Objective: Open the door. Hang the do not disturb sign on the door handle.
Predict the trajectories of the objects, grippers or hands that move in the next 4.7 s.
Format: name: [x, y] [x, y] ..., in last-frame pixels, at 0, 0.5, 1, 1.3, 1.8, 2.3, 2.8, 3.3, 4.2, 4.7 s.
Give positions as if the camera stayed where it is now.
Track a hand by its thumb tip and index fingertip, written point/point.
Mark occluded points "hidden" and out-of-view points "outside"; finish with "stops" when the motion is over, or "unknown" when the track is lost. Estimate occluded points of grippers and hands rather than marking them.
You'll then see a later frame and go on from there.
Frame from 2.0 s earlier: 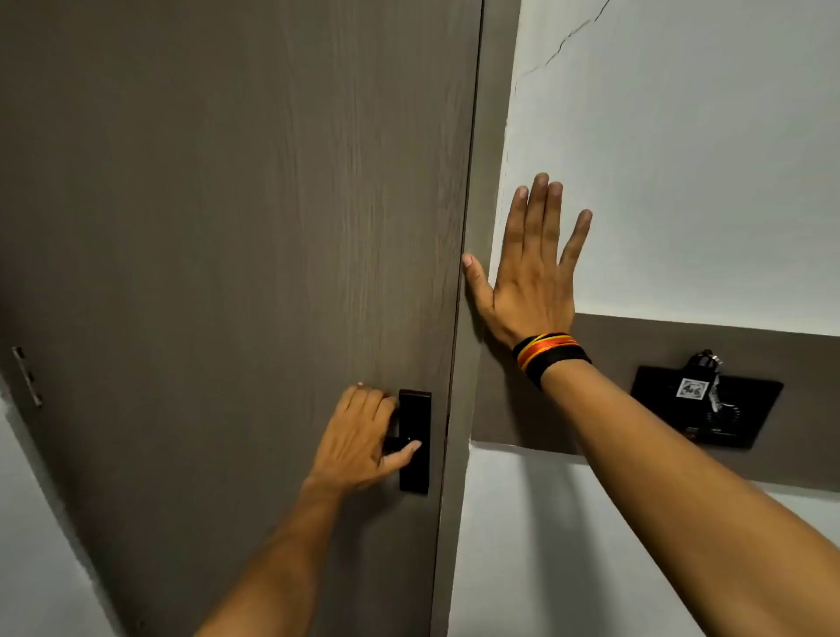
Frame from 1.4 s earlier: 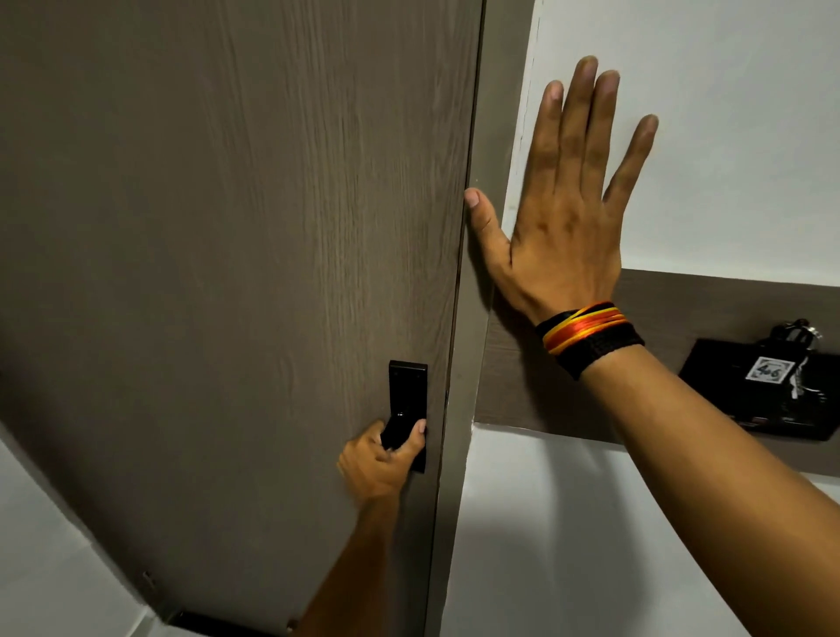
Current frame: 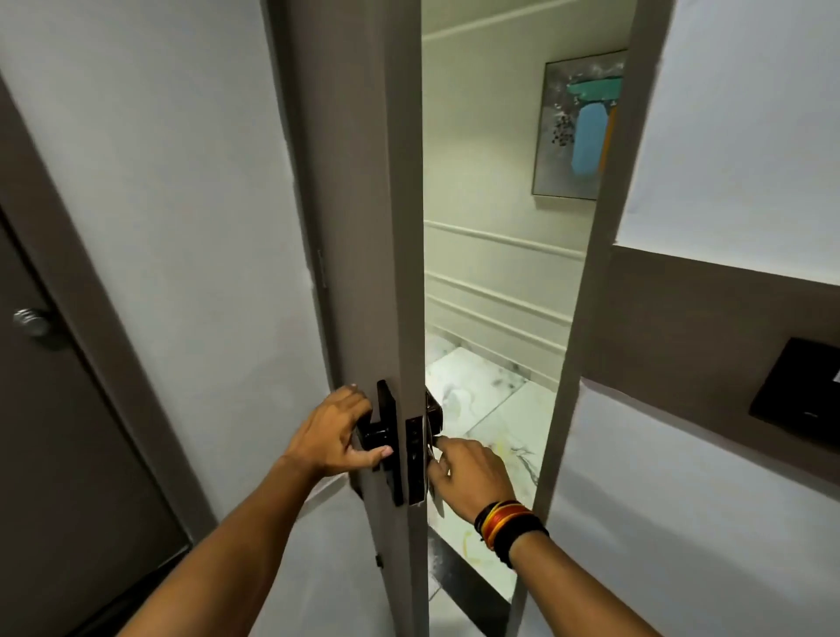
brown wooden door with black lever handle: [367, 289] [305, 299] [312, 309] [336, 301] [371, 287] [410, 268] [432, 265] [452, 278] [458, 290] [453, 281]
white do not disturb sign: [436, 489] [353, 542] [387, 488] [381, 422] [459, 383] [562, 287] [618, 310] [668, 315] [659, 309] [649, 303]
left hand: [390, 444]/[366, 424] [311, 462]/[317, 424] [303, 461]/[308, 420] [308, 460]/[303, 435] [355, 459]/[331, 439] [432, 439]/[397, 420] [488, 412]/[451, 399] [524, 387]/[486, 401] [538, 371]/[505, 389] [539, 375]/[496, 368]
right hand: [435, 459]/[430, 454] [357, 482]/[359, 499] [369, 409]/[380, 429] [376, 381]/[384, 398] [452, 316]/[461, 340] [586, 214]/[597, 238] [649, 167]/[701, 215] [659, 215]/[717, 231] [657, 209]/[709, 227] [653, 207]/[702, 229]

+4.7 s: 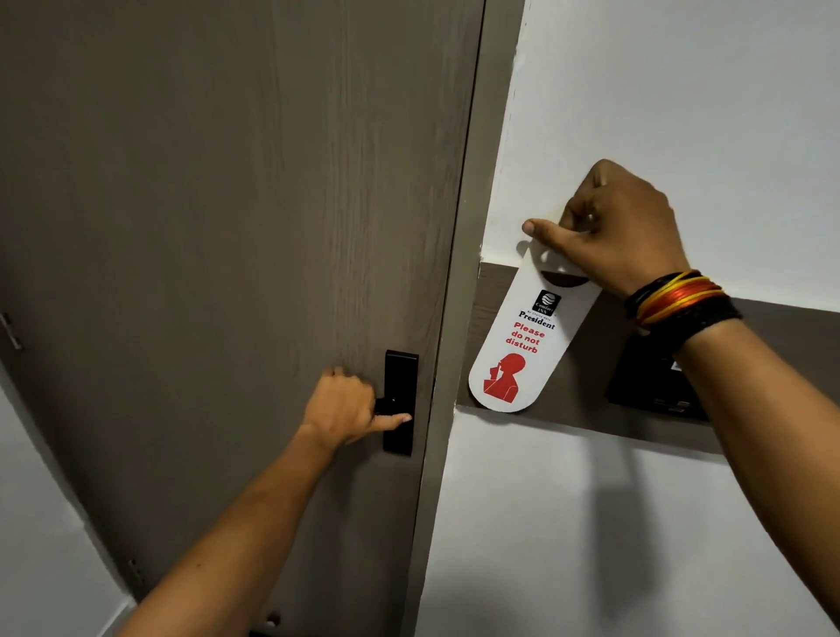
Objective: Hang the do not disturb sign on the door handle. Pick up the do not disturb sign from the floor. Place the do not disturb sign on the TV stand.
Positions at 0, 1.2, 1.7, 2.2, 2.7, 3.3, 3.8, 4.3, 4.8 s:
brown wooden door with black lever handle: [249, 302] [319, 628] stops
white do not disturb sign: [533, 324] outside outside outside outside outside outside outside outside
left hand: [410, 414]/[353, 417] [428, 604]/[443, 633] outside outside outside outside outside outside outside
right hand: [525, 220]/[566, 242] [521, 596]/[534, 626] outside outside outside outside outside outside outside

